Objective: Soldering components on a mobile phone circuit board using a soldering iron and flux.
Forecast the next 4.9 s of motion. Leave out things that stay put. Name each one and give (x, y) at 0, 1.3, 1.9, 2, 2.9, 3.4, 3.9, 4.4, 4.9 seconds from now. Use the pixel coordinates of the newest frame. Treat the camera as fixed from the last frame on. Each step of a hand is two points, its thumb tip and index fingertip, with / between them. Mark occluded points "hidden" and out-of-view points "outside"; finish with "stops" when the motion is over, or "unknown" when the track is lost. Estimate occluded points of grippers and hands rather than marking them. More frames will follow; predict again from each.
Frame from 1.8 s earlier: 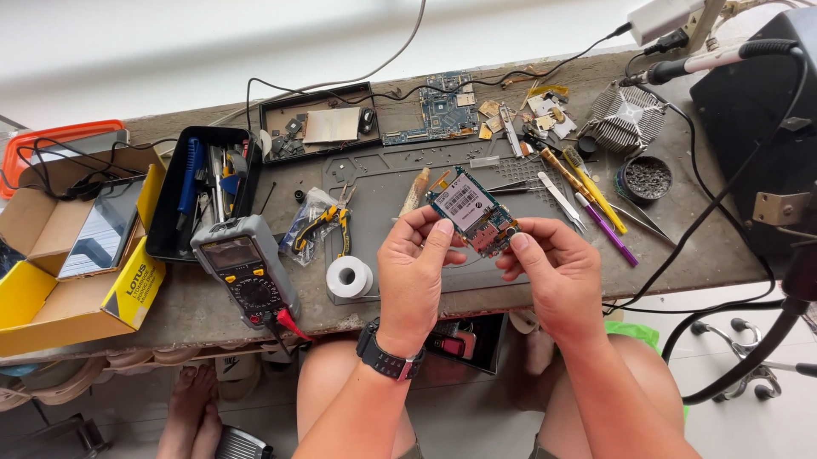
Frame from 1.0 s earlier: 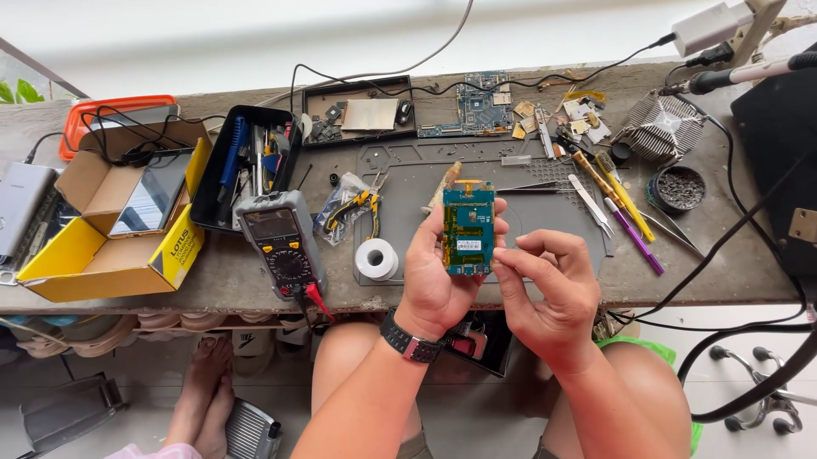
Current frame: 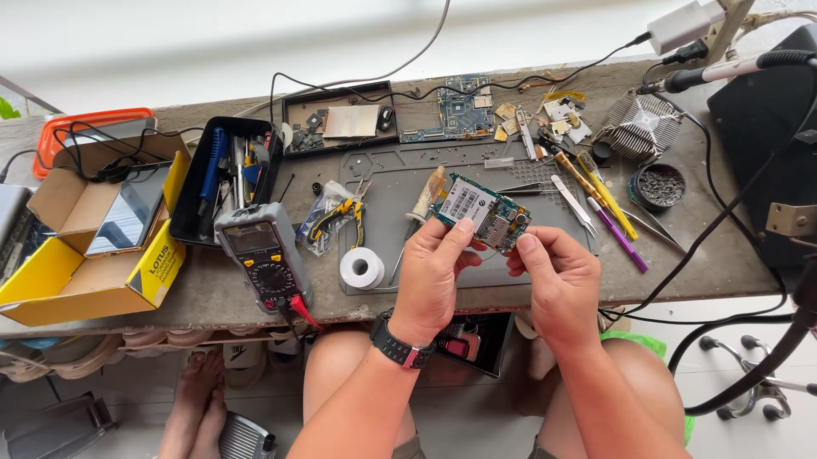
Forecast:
teal phone circuit board with white label: (483, 215) (486, 217) (499, 218) (501, 220) (512, 229) (511, 222) stops
left hand: (469, 222)/(474, 208) (478, 230)/(478, 229) (509, 251)/(496, 237) (507, 248)/(502, 242) (512, 246)/(513, 241) (518, 250)/(510, 234) (506, 251)/(493, 207) stops
right hand: (527, 239)/(519, 241) (533, 231)/(523, 238) (538, 230)/(532, 234) (539, 230)/(531, 236) (555, 216)/(542, 232) (552, 217)/(543, 232) (572, 213)/(557, 224) stops

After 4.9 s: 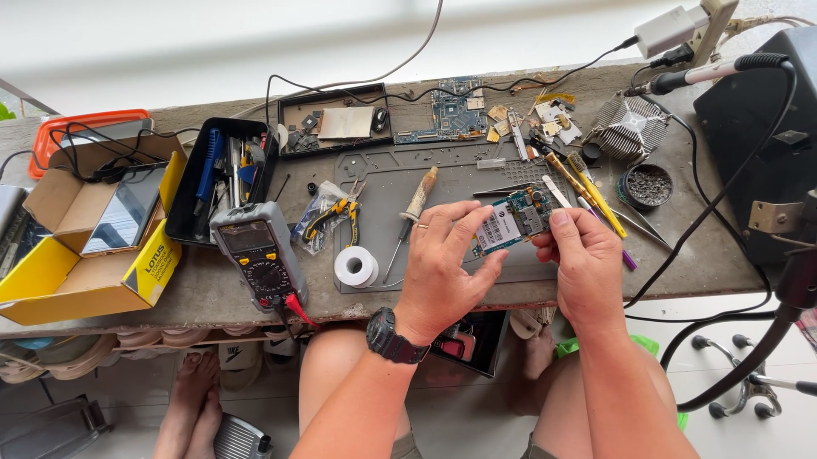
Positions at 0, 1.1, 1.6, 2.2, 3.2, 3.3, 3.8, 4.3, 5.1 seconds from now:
teal phone circuit board with white label: (511, 221) (497, 228) (494, 225) (495, 225) (495, 227) (497, 226) (455, 206) (452, 201) (453, 199)
left hand: (503, 250)/(491, 207) (496, 251)/(497, 213) (491, 247)/(494, 207) (493, 251)/(494, 210) (503, 250)/(458, 183) (507, 252)/(460, 184) (427, 210)/(458, 196) (427, 207)/(454, 189) (428, 204)/(455, 190)
right hand: (561, 211)/(547, 220) (556, 213)/(536, 216) (539, 218)/(531, 215) (542, 217)/(534, 215) (548, 216)/(538, 213) (559, 212)/(540, 214) (556, 213)/(532, 219) (551, 213)/(532, 233) (532, 218)/(532, 217)

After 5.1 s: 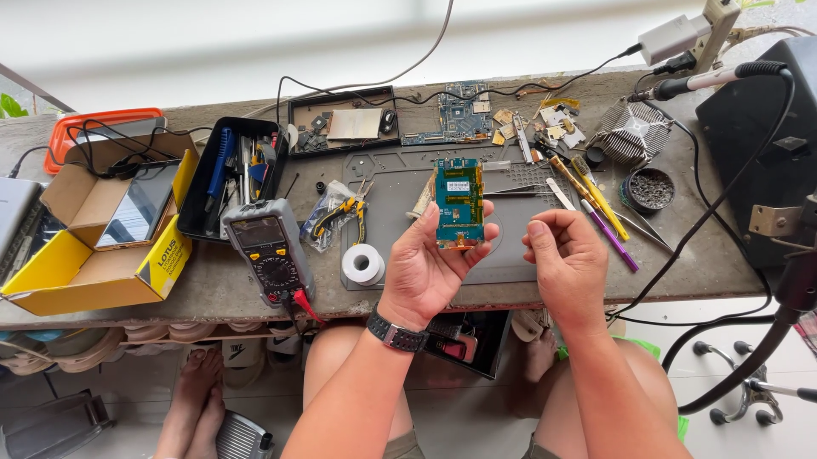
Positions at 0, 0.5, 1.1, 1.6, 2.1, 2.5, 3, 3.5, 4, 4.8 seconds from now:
teal phone circuit board with white label: (458, 201) (481, 209) (486, 213) (473, 214) (476, 218) (478, 221) (484, 224) (483, 221) (496, 226) (500, 235)
left hand: (434, 206)/(461, 192) (469, 221)/(477, 205) (478, 226)/(482, 210) (490, 234)/(458, 196) (493, 236)/(461, 198) (495, 239)/(467, 200) (502, 242)/(473, 205) (499, 242)/(470, 202) (494, 248)/(495, 207) (494, 254)/(505, 209)
right hand: (536, 221)/(536, 221) (494, 242)/(490, 222) (500, 237)/(506, 233) (532, 227)/(555, 203) (533, 219)/(528, 224) (534, 220)/(537, 208) (531, 223)/(532, 207) (532, 224)/(529, 214) (543, 220)/(539, 206) (540, 231)/(533, 206)

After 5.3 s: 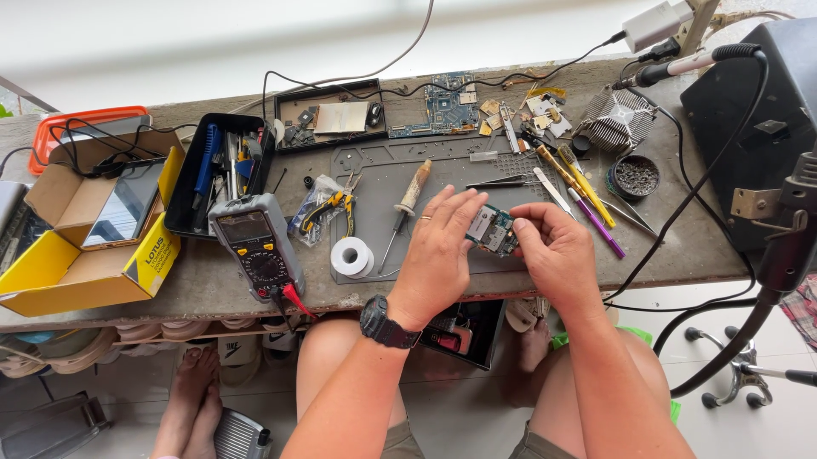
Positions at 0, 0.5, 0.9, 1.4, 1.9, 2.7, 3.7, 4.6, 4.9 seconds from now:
teal phone circuit board with white label: (486, 226) (488, 213) (490, 212) (494, 215) (494, 216) (480, 209) (484, 205) (506, 214) (504, 214)
left hand: (466, 243)/(486, 196) (470, 228)/(466, 195) (470, 228)/(467, 221) (474, 228)/(470, 227) (476, 227)/(471, 227) (447, 216)/(450, 219) (461, 214)/(460, 206) (496, 239)/(496, 236) (498, 240)/(496, 233)
right hand: (519, 220)/(512, 211) (526, 213)/(522, 202) (528, 211)/(525, 201) (530, 212)/(526, 202) (528, 208)/(525, 201) (482, 219)/(490, 213) (495, 217)/(503, 206) (504, 221)/(500, 196) (509, 217)/(502, 196)

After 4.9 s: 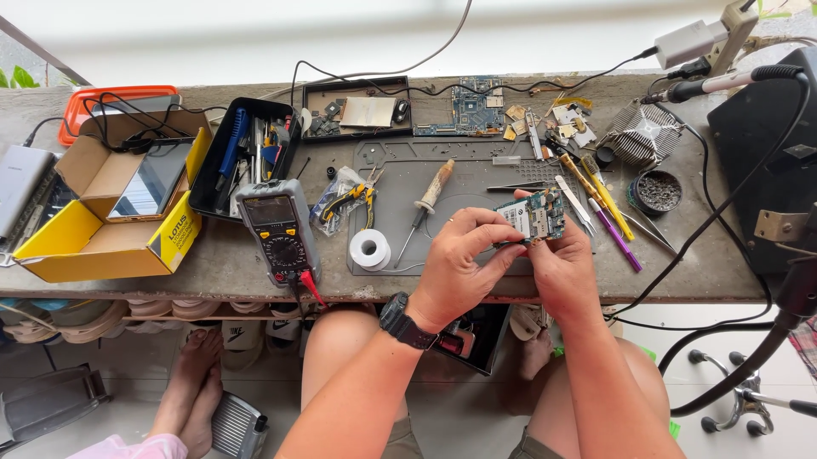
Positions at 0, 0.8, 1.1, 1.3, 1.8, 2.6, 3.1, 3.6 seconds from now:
teal phone circuit board with white label: (527, 218) (526, 215) (506, 213) (502, 212) (502, 216) (504, 224) (509, 216) (504, 215)
left hand: (521, 242)/(521, 235) (519, 244)/(507, 218) (507, 235)/(485, 205) (506, 235)/(484, 202) (508, 234)/(484, 200) (529, 251)/(493, 210) (521, 244)/(505, 211) (529, 250)/(492, 196)
right hand: (529, 221)/(524, 200) (526, 220)/(513, 202) (549, 211)/(544, 191) (550, 210)/(546, 194) (544, 210)/(547, 197) (544, 209)/(540, 198) (550, 210)/(551, 195) (527, 221)/(539, 183)

